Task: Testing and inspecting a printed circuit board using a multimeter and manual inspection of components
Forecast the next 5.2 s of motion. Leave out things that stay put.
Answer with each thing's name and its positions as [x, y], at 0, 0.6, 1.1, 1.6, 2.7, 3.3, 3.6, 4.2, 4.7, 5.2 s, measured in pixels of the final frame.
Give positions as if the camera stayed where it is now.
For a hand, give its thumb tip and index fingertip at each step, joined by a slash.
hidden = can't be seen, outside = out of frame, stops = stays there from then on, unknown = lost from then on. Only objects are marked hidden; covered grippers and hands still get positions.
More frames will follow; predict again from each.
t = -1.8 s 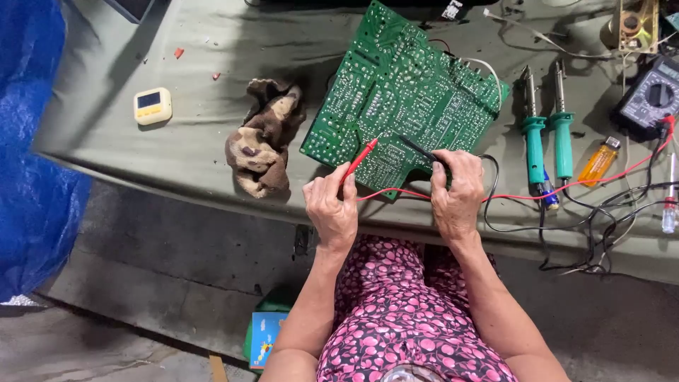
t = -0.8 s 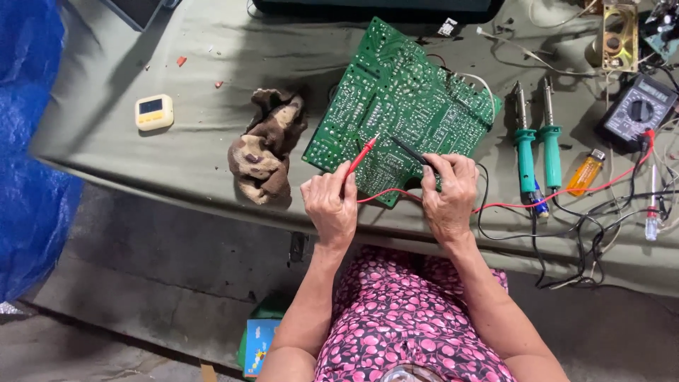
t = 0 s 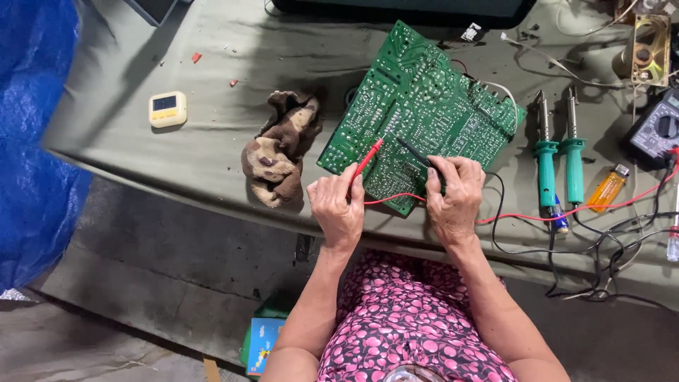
red multimeter probe: [365, 161] [364, 158] [369, 152] [373, 148] [380, 136] [380, 146] [360, 147] [337, 143] stops
black multimeter probe: [422, 159] [420, 156] [423, 150] [426, 147] [430, 137] [431, 147] [426, 144] [403, 126] [393, 131] [390, 134]
left hand: [359, 173]/[357, 164] [358, 171]/[356, 161] [363, 164]/[362, 154] [367, 158]/[365, 150] [374, 147]/[372, 138] [374, 157]/[372, 148] [357, 159]/[353, 152] [335, 158]/[331, 151] stops
right hand: [433, 168]/[430, 159] [431, 166]/[427, 157] [434, 160]/[430, 151] [436, 156]/[433, 147] [442, 149]/[439, 140] [442, 159]/[440, 150] [439, 155]/[435, 145] [414, 135]/[413, 124] [403, 140]/[400, 129] [402, 142]/[399, 132]

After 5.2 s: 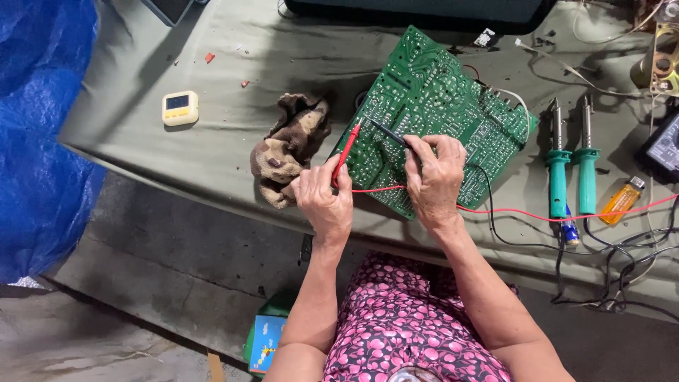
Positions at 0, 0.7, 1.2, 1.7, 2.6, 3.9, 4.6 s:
red multimeter probe: [347, 150] [344, 155] [345, 158] [346, 163] [342, 183] [347, 181] [352, 182]
black multimeter probe: [398, 139] [394, 144] [394, 147] [404, 148] [393, 169] [394, 169] [401, 174]
left hand: [343, 164]/[341, 158] [341, 167]/[339, 161] [341, 172]/[339, 166] [341, 176]/[339, 170] [339, 197]/[335, 189] [345, 194]/[341, 186] [348, 196]/[347, 188]
right hand: [410, 148]/[407, 137] [407, 153]/[404, 142] [407, 156]/[404, 145] [418, 160]/[415, 148] [406, 179]/[403, 169] [406, 180]/[403, 169] [414, 184]/[411, 173]

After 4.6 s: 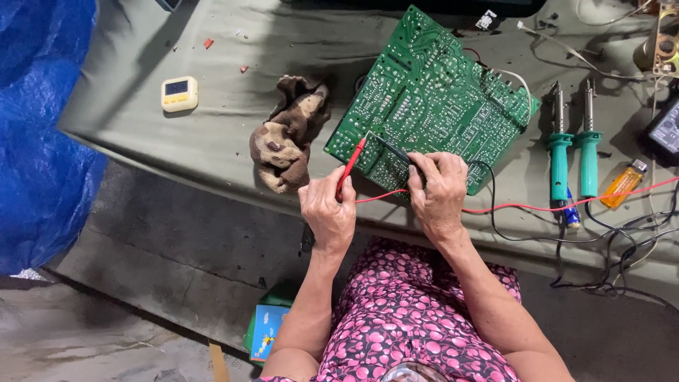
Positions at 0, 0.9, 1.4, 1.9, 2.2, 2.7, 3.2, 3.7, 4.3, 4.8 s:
red multimeter probe: [351, 162] [357, 165] [354, 167] [352, 166] [355, 166] [349, 171] [349, 171] [353, 180] [350, 183] [343, 183]
black multimeter probe: [401, 155] [406, 158] [407, 163] [408, 162] [404, 163] [402, 165] [397, 166] [415, 170] [400, 175] [393, 175]
left hand: [348, 176]/[346, 169] [352, 178]/[351, 170] [349, 181]/[347, 173] [349, 179]/[345, 171] [351, 180]/[347, 172] [344, 183]/[342, 177] [344, 184]/[342, 178] [348, 193]/[346, 185] [344, 197]/[343, 190] [338, 198]/[335, 190]
right hand: [414, 165]/[411, 154] [419, 169]/[416, 157] [417, 171]/[415, 160] [417, 171]/[415, 159] [415, 172]/[412, 162] [413, 175]/[410, 164] [409, 177]/[406, 166] [426, 182]/[424, 171] [411, 186]/[409, 176] [407, 186]/[404, 176]

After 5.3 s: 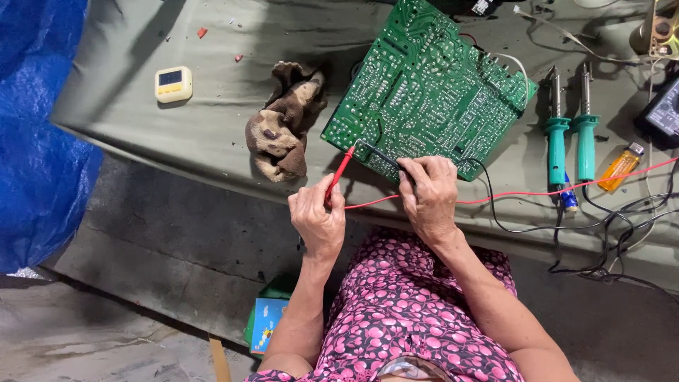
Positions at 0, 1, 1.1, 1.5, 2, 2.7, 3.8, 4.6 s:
red multimeter probe: [341, 171] [343, 176] [344, 178] [344, 179] [349, 184] [355, 183] [359, 183] [364, 186]
black multimeter probe: [389, 160] [394, 166] [394, 168] [392, 170] [411, 170] [406, 173] [414, 178] [415, 181]
left hand: [336, 184]/[333, 176] [338, 191]/[336, 183] [338, 192]/[336, 184] [337, 193]/[335, 186] [344, 195]/[344, 189] [350, 194]/[348, 188] [353, 193]/[353, 187] [358, 197]/[358, 191]
right hand: [402, 170]/[400, 161] [408, 177]/[405, 167] [407, 178]/[404, 168] [405, 180]/[402, 171] [423, 182]/[420, 171] [421, 183]/[418, 174] [427, 187]/[426, 178] [428, 192]/[425, 182]

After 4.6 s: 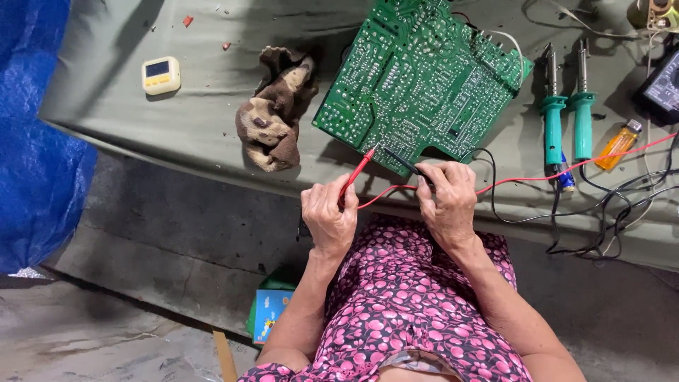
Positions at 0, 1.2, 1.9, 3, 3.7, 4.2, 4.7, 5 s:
red multimeter probe: [356, 172] [348, 171] [367, 164] [366, 164] [371, 165] stops
black multimeter probe: [408, 166] [400, 164] [426, 159] [421, 161] [430, 160] [428, 162] [431, 165] [434, 163]
left hand: [351, 183]/[350, 177] [343, 183]/[342, 176] [360, 175]/[360, 167] [359, 175]/[360, 167] [364, 176]/[363, 169] stops
right hand: [422, 176]/[419, 165] [414, 174]/[411, 164] [436, 169]/[433, 160] [434, 171]/[431, 162] [441, 171]/[438, 160] [440, 172]/[436, 162] [442, 174]/[440, 165] [445, 174]/[443, 165]

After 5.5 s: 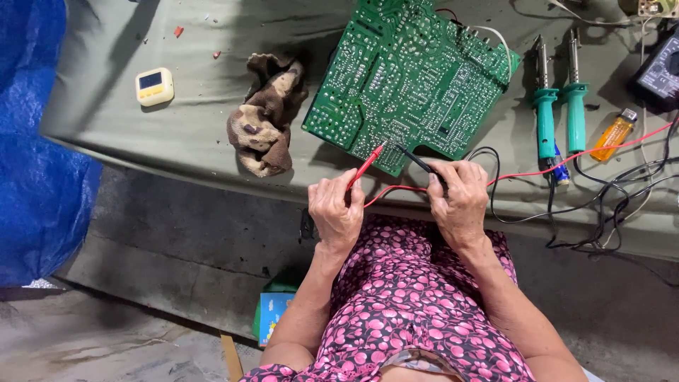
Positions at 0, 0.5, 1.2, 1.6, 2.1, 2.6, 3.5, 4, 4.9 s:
red multimeter probe: [364, 168] [366, 168] [384, 142] [356, 130] [347, 95] [357, 83] [353, 88] [335, 75] [339, 72]
black multimeter probe: [420, 162] [424, 165] [460, 155] [460, 146] [436, 84] [432, 65] [416, 82] [405, 62] [397, 63]
left hand: [357, 179]/[356, 171] [359, 180]/[358, 170] [377, 154]/[377, 144] [346, 147]/[344, 137] [347, 113]/[343, 98] [349, 97]/[348, 86] [344, 105]/[343, 93] [330, 90]/[328, 80] [334, 88]/[331, 78]
right hand: [432, 173]/[430, 164] [436, 175]/[434, 166] [469, 165]/[466, 155] [473, 158]/[469, 146] [446, 94]/[442, 79] [446, 71]/[442, 62] [430, 91]/[429, 80] [419, 69]/[417, 60] [408, 70]/[407, 63]

